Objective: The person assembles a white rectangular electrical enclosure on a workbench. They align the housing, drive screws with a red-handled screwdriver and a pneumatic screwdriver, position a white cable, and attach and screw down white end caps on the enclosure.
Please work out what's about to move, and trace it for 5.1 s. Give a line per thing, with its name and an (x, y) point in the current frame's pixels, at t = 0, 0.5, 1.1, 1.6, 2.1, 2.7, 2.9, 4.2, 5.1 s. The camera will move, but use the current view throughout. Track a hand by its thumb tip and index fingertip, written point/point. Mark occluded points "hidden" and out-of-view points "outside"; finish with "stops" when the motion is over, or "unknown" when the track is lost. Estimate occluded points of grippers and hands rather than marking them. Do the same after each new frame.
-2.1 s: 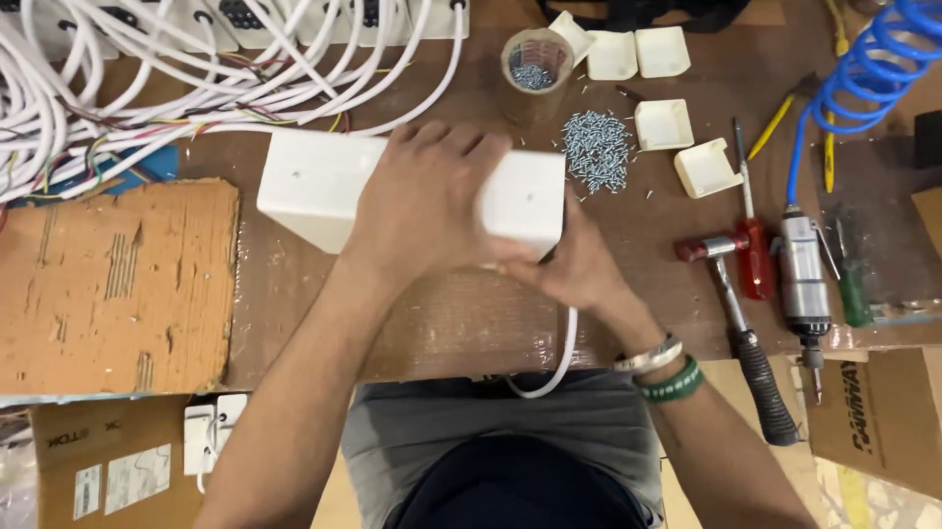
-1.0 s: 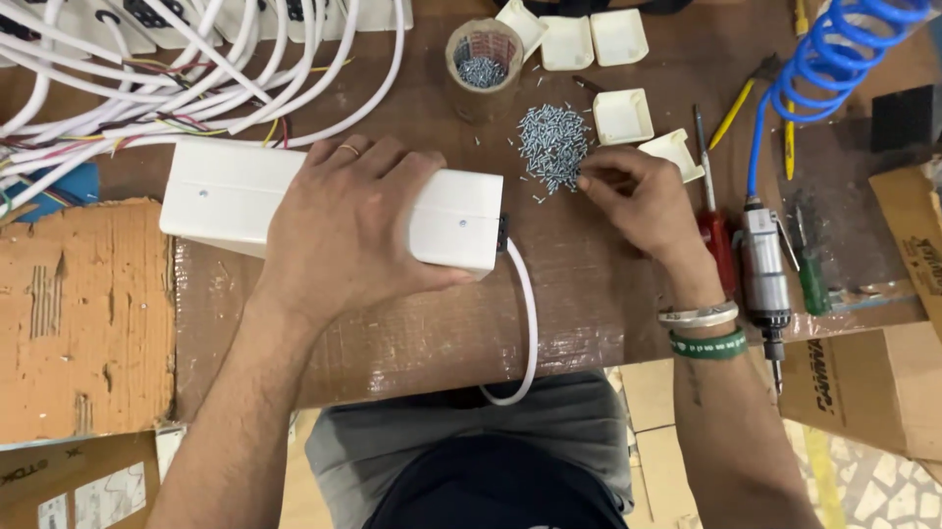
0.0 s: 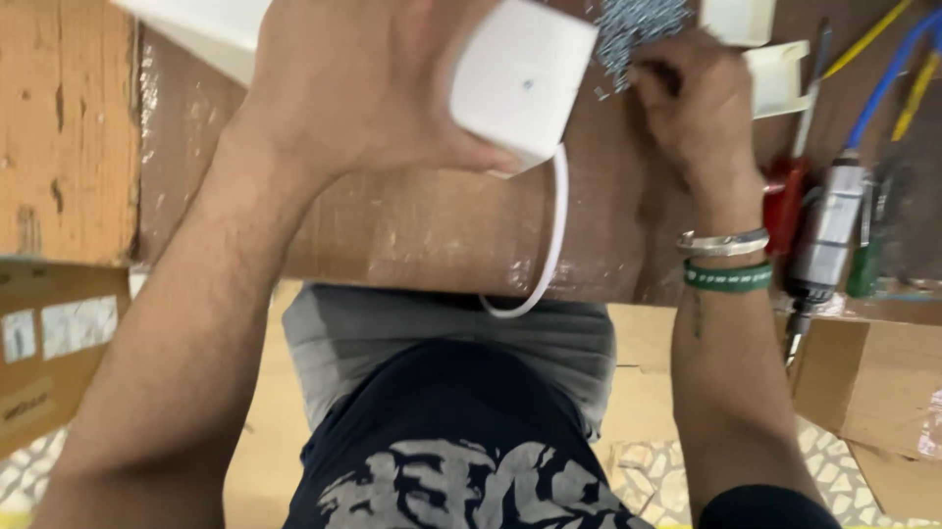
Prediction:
white rectangular enclosure with cable: (368, 51) (336, 0) outside outside (379, 4) (419, 14) stops
white square end cap: (776, 79) (776, 79) (776, 79) (761, 79) (648, 181) (597, 222) (592, 214) (608, 299) (633, 218)
left hand: (520, 168)/outside (499, 153)/outside (505, 162)/outside (500, 169)/outside (498, 153)/outside (558, 269)/(558, 181) (559, 257)/(556, 174) (550, 343)/(603, 220) (545, 312)/(564, 251)
right hand: (641, 81)/(639, 53) (630, 84)/(630, 62) (548, 149)/(558, 93) (734, 111)/(747, 104) (651, 200)/(651, 188) (611, 236)/(603, 193) (601, 236)/(602, 177) (567, 332)/(596, 234) (700, 144)/(701, 134)

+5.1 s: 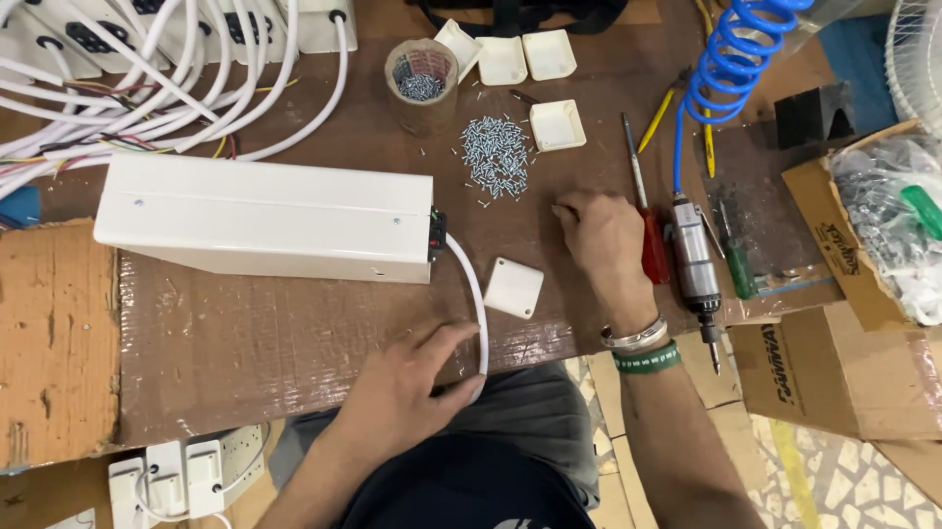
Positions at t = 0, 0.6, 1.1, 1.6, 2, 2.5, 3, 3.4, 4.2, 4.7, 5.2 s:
red-handled screwdriver: (642, 198) (642, 198) (642, 198) (651, 194) (661, 227) (584, 355) (588, 352) (591, 349) (610, 339) (625, 330) (621, 324)
small silver screw: (556, 207) (490, 316) (476, 337) (470, 338) (505, 305) (514, 256) (516, 259) (517, 258) (550, 235) (567, 233) (559, 234)
left hand: (476, 384)/(474, 327) (484, 332)/(488, 317) (467, 345)/(471, 343) (468, 345)/(471, 340) (500, 319)/(497, 296) (500, 268)/(508, 254) (506, 267)/(508, 254) (505, 267)/(507, 255) (514, 291)/(524, 234) (492, 311)/(526, 232) (504, 317)/(514, 244)
right hand: (565, 212)/(564, 205) (498, 321)/(489, 333) (622, 250)/(638, 226) (644, 253)/(654, 209) (708, 288)/(683, 233) (601, 397)/(585, 380) (602, 396)/(595, 380) (602, 393)/(606, 364) (641, 378)/(599, 384) (654, 377)/(618, 371) (650, 373)/(620, 364)

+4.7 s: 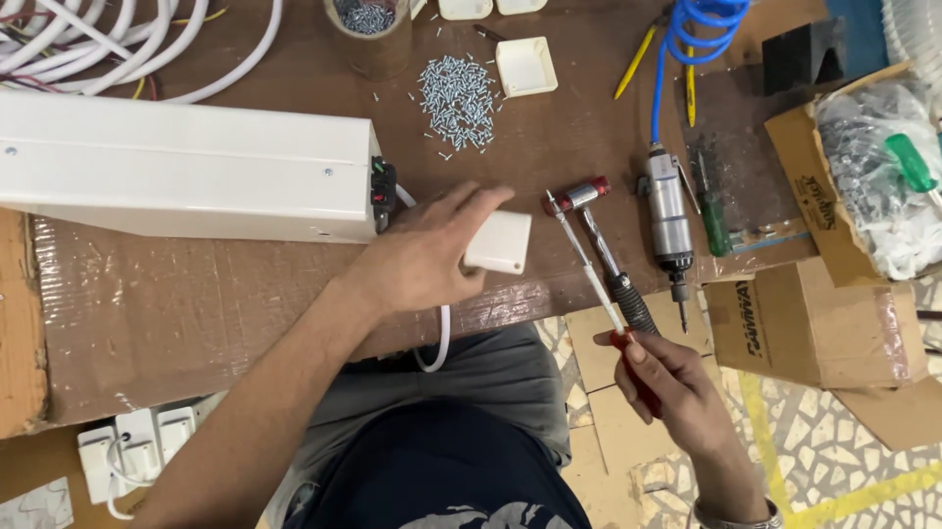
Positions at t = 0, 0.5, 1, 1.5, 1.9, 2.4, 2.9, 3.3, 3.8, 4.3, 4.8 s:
white square end cap: (497, 242) (483, 240) (462, 234) (466, 239) (489, 245) (468, 230) (400, 199) (387, 190) (391, 186) (391, 185) (387, 173)
red-handled screwdriver: (603, 301) (600, 296) (598, 304) (597, 311) (601, 311) (580, 281) (535, 211) (527, 181) (530, 176) (528, 174) (522, 178)
small silver screw: (549, 194) (540, 195) (504, 213) (506, 223) hidden hidden hidden hidden hidden hidden hidden
left hand: (465, 278)/(503, 192) (479, 285)/(490, 205) (434, 227)/(472, 203) (443, 248)/(475, 193) (474, 275)/(480, 194) (450, 265)/(463, 206) (364, 229)/(393, 189) (372, 230)/(386, 187) (388, 227)/(398, 175) (388, 230)/(404, 172) (464, 298)/(456, 211)
right hand: (634, 347)/(598, 341) (630, 343)/(599, 333) (634, 367)/(624, 332) (633, 370)/(622, 334) (627, 365)/(624, 328) (603, 336)/(609, 297) (572, 252)/(562, 212) (571, 216)/(555, 173) (574, 213)/(560, 172) (573, 211)/(556, 167) (568, 207)/(560, 178)

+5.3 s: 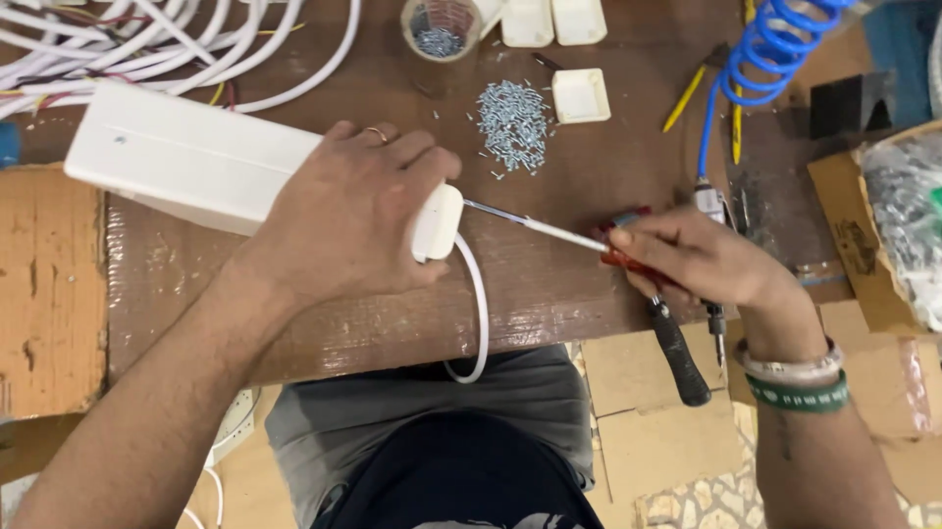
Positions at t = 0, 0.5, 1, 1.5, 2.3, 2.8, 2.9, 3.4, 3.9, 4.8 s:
red-handled screwdriver: (577, 240) (573, 256) (577, 246) (585, 251) (595, 252) (580, 244) (581, 253) (581, 229) (581, 251) (603, 207)
right hand: (625, 241)/(646, 288) (612, 256)/(629, 303) (617, 288)/(619, 255) (616, 248)/(619, 284) (628, 263)/(623, 282) (611, 275)/(614, 242) (612, 283)/(601, 267) (613, 264)/(619, 229) (601, 276)/(589, 261) (596, 259)/(596, 248)

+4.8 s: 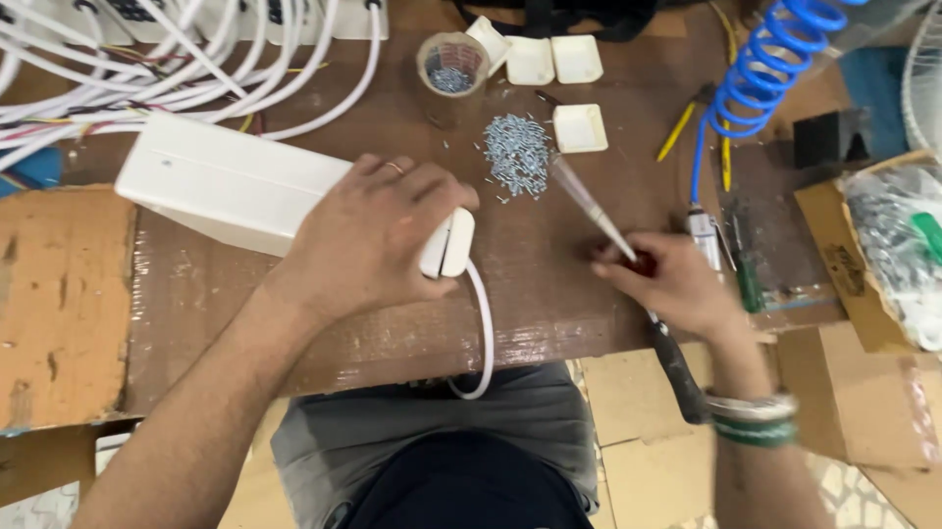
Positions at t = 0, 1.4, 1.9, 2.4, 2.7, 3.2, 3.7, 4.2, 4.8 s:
white rectangular enclosure with cable: (286, 191) (303, 212) stops
red-handled screwdriver: (609, 228) (556, 311) (578, 325) (597, 339) (591, 366) (569, 385) (607, 398) (602, 398) (582, 364)
small silver screw: hidden (523, 320) (516, 343) (540, 355) (531, 371) (518, 344) (507, 319) (508, 323) (502, 275)
left hand: (446, 268)/(461, 202) (513, 333)/(518, 319) (498, 348)/(501, 344) (515, 367)/(520, 355) (504, 379)/(511, 344) (509, 325)/(515, 297) (496, 319)/(503, 322) (501, 322)/(504, 320) (441, 337)/(429, 242)
right hand: (603, 276)/(604, 267) (531, 318)/(529, 332) (533, 357)/(532, 345) (565, 372)/(560, 366) (562, 390)/(554, 380) (579, 444)/(559, 416) (639, 439)/(629, 422) (623, 436)/(625, 408) (610, 398)/(595, 395)

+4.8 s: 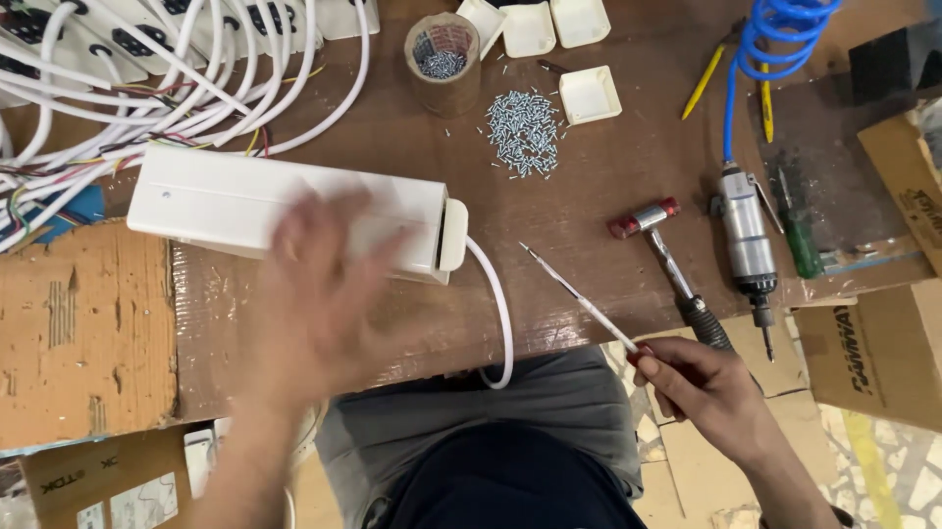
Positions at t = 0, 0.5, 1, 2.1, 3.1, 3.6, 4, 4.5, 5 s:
white rectangular enclosure with cable: (289, 210) (357, 150) (345, 207) (338, 213) (336, 216) (354, 222) stops
white square end cap: (453, 235) (484, 144) (474, 229) (473, 237) (470, 238) (469, 241) (479, 241) stops
red-handled screwdriver: (615, 332) (617, 323) (612, 327) (574, 318) (559, 311) (566, 304) (576, 314) (575, 325) (569, 327)
small silver screw: (523, 245) (542, 222) (535, 236) (477, 267) (468, 265) (467, 268) hidden hidden hidden
left hand: (448, 312)/(419, 217) (435, 134)/(432, 70) (434, 216)/(409, 168) (445, 268)/(478, 213) (441, 271)/(479, 216) (316, 135)/(257, 103) (338, 130)/(264, 112) (338, 133)/(258, 115) (339, 136)/(269, 126)
right hand: (648, 366)/(632, 364) (649, 362)/(630, 358) (639, 366)/(627, 355) (601, 356)/(601, 324) (588, 336)/(583, 315) (590, 332)/(605, 304) (609, 356)/(611, 336) (600, 312)/(599, 363) (601, 329)/(605, 364)

